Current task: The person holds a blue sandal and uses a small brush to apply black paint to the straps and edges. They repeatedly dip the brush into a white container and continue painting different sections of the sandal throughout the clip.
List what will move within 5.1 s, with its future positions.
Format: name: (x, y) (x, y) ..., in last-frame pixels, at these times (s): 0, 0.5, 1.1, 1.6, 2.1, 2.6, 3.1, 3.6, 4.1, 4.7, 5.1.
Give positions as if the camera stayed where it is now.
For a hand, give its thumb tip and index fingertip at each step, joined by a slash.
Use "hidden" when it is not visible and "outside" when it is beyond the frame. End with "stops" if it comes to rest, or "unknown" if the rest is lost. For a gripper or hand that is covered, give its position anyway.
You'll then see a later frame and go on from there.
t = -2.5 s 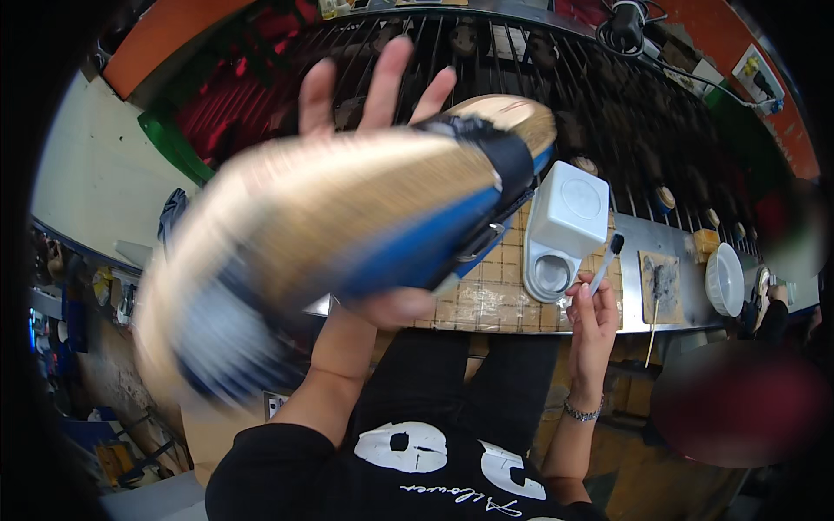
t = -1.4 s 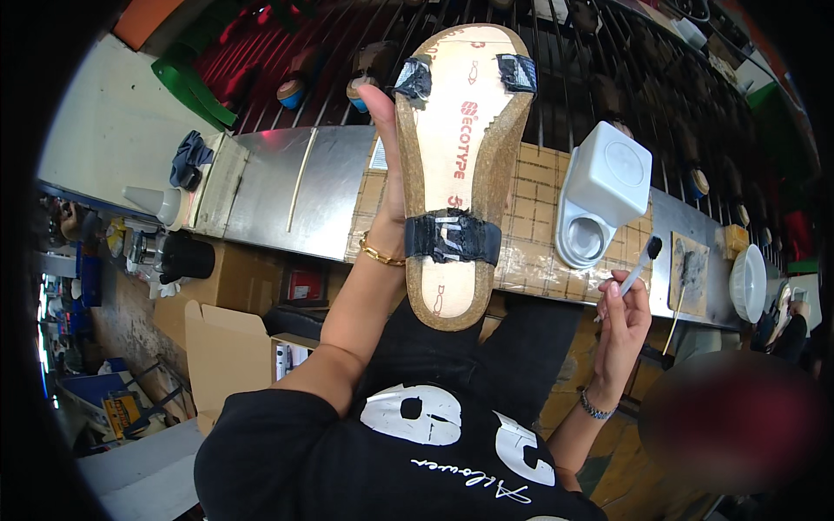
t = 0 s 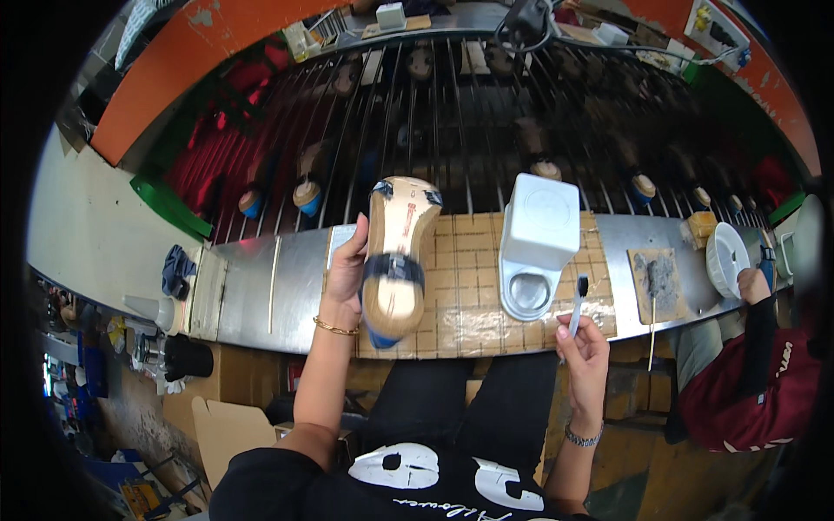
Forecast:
blue sandal with cork sole and dark straps: (397, 258) (405, 139) (396, 171) stops
blue sandal with cork sole and dark straps: (543, 162) (543, 162) (543, 162) (510, 150) (403, 229) (411, 259) (372, 302) (374, 355) (462, 353) (500, 359) (496, 372)
small white brush with black bristles: (577, 307) (581, 318) (564, 318) (591, 333) (565, 295) (566, 281) (554, 290) (557, 307) (588, 273) (562, 326) (573, 334)
left hand: (349, 207)/(407, 207) (371, 148)/(421, 162) (541, 127)/(508, 112) (525, 138)/(526, 141) (422, 225)/(426, 214) (445, 306)/(434, 260) (430, 332)/(419, 253) (439, 351)/(391, 278) (472, 343)/(428, 285) (482, 340)/(462, 293) (476, 363)/(458, 303)
right hand: (559, 331)/(560, 321) (564, 339)/(563, 329) (558, 335)/(551, 328) (582, 347)/(575, 339) (580, 310)/(583, 298) (582, 298)/(584, 287) (570, 301)/(570, 293) (566, 309)/(566, 306) (597, 292)/(604, 276) (583, 336)/(590, 323) (596, 342)/(602, 328)

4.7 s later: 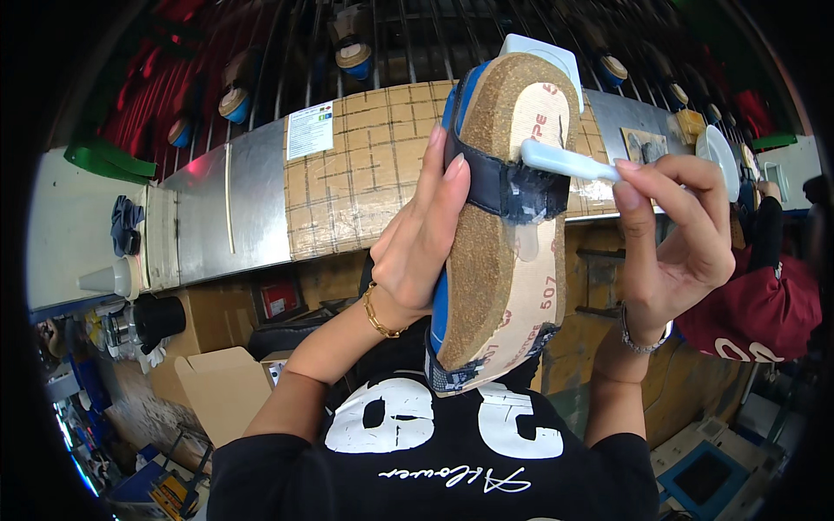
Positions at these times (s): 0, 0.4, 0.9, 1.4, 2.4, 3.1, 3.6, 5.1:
blue sandal with cork sole and dark straps: (506, 221) (508, 232) (514, 234) (514, 232) (494, 215) (481, 213) (476, 219) (466, 190)
small white brush with black bristles: (586, 167) (602, 176) (607, 188) (599, 233) (589, 188) (572, 274) (554, 308) (537, 225)
left hand: (477, 205)/(449, 143) (476, 228)/(452, 143) (478, 218)/(473, 155) (474, 248)/(457, 164) (466, 203)/(427, 127) (465, 178)/(426, 105) (473, 164)/(435, 89) (447, 138)/(393, 67)
right hand: (610, 183)/(625, 158) (626, 190)/(642, 164) (631, 198)/(644, 168) (634, 230)/(639, 201) (619, 206)/(629, 176) (584, 274)/(598, 251) (583, 302)/(574, 286) (566, 241)/(574, 211)

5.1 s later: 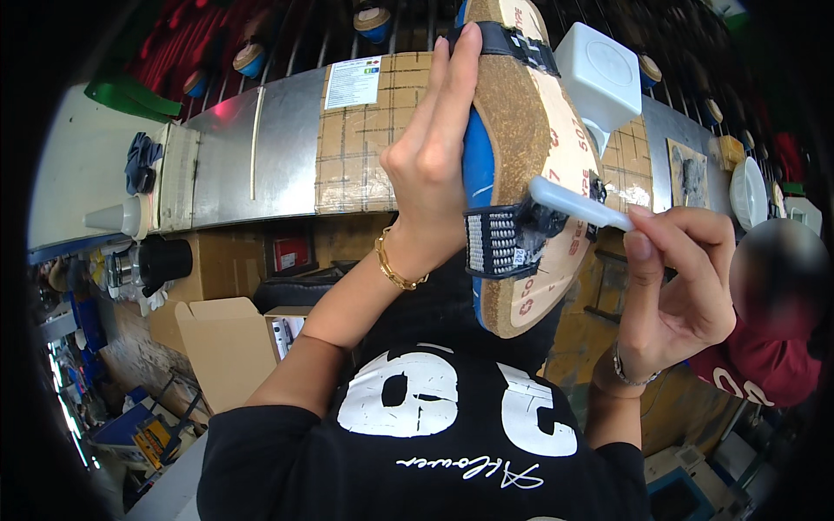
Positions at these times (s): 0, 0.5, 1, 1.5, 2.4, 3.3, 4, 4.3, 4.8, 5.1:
blue sandal with cork sole and dark straps: (528, 163) (531, 172) (512, 168) (464, 174) (499, 156) (502, 160) (486, 171) (476, 181) (475, 202) (471, 209)
small white brush with black bristles: (593, 211) (598, 262) (574, 245) (597, 152) (571, 237) (523, 270) (525, 276) (524, 286) (543, 302) (560, 308)
left hand: (508, 109)/(471, 26) (523, 130)/(478, 30) (511, 130)/(462, 42) (469, 137)/(424, 69) (478, 124)/(448, 45) (496, 130)/(450, 48) (471, 134)/(453, 61) (482, 147)/(466, 75) (507, 166)/(504, 88) (510, 169)/(505, 91)
right hand: (615, 233)/(633, 205) (604, 270)/(628, 243) (602, 252)/(608, 232) (619, 171)/(620, 162) (575, 264)/(597, 246) (558, 293)/(558, 275) (560, 291)/(562, 265) (552, 302)/(555, 284) (563, 295)/(578, 274) (572, 289)/(594, 269)

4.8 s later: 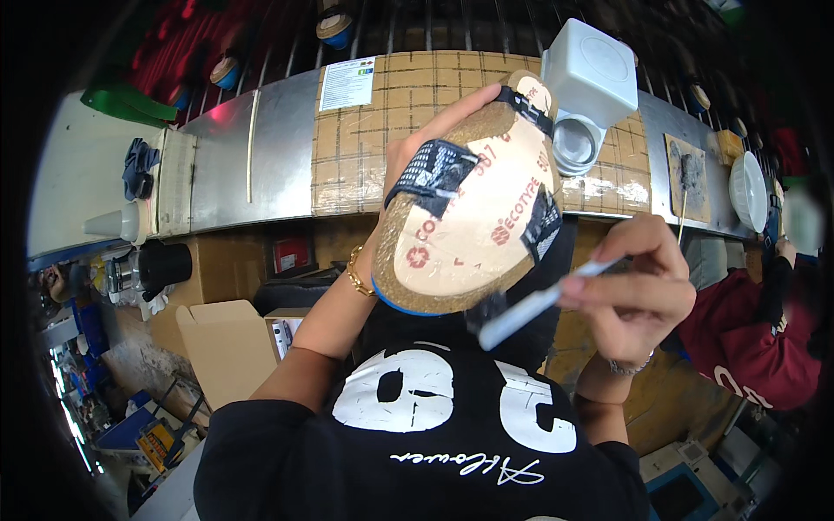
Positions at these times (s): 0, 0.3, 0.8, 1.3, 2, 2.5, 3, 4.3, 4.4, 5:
blue sandal with cork sole and dark straps: (469, 202) (465, 209) (430, 153) (417, 159) (540, 189) (569, 198) (573, 200) (544, 189) (544, 189) (550, 220)
small white brush with black bristles: (537, 302) (554, 308) (641, 162) (603, 161) (613, 185) (635, 174) (643, 215) (619, 192) (626, 189) (614, 200)
left hand: (500, 165)/(496, 86) (503, 168)/(498, 90) (369, 179)/(415, 102) (357, 108)/(480, 102) (460, 115)/(555, 142) (504, 171)/(570, 192) (498, 169)/(576, 199) (464, 132)/(571, 149) (463, 131)/(570, 147) (458, 81)/(583, 118)
right hand: (557, 294)/(572, 274) (566, 288)/(587, 268) (646, 186)/(647, 172) (617, 164)/(616, 165) (628, 201)/(650, 179) (660, 197)/(674, 174) (660, 226)/(685, 203) (629, 227)/(660, 210) (633, 221)/(663, 203) (636, 197)/(649, 172)

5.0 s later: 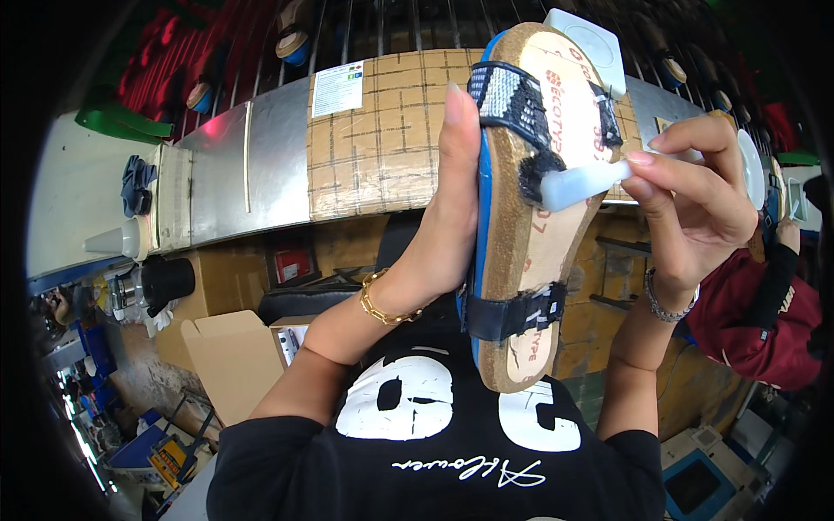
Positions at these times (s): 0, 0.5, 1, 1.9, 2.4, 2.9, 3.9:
blue sandal with cork sole and dark straps: (537, 202) (517, 193) (507, 189) (435, 150) (397, 132) (393, 138) (462, 165)
small white brush with black bristles: (599, 178) (576, 219) (570, 257) (567, 310) (539, 239) (545, 259) (535, 278)
left hand: (432, 74)/(564, 102) (371, 67)/(555, 87) (375, 49)/(517, 73) unknown
right hand: (622, 174)/(632, 147) (608, 216)/(609, 189) (597, 259)/(602, 221) (592, 283)/(598, 261) (566, 249)/(574, 218) (564, 279)/(567, 247) (557, 280)/(559, 256)

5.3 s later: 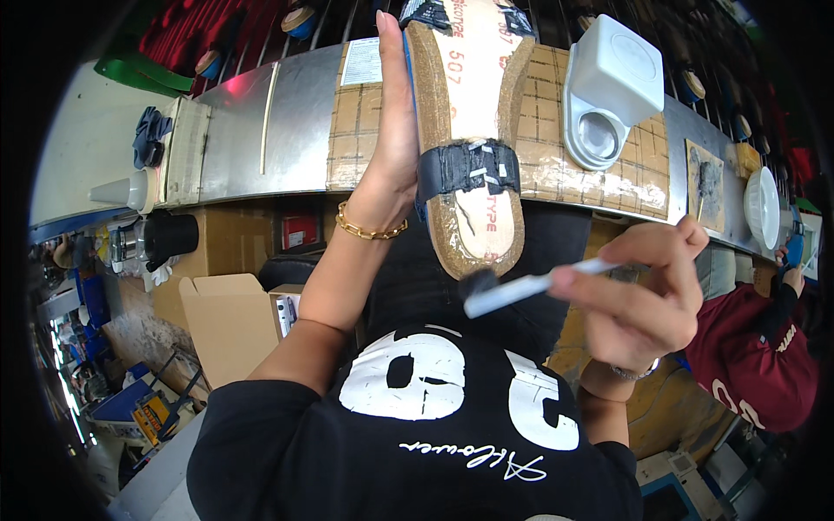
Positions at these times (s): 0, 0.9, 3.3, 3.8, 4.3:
blue sandal with cork sole and dark straps: (467, 124) (465, 65) outside stops
small white brush with black bristles: (534, 284) (658, 183) (675, 143) stops
left hand: (376, 14)/(489, 25) (415, 13)/(477, 33) unknown
right hand: (570, 295)/(561, 272) (651, 190)/(665, 173) (661, 152)/(651, 134) stops

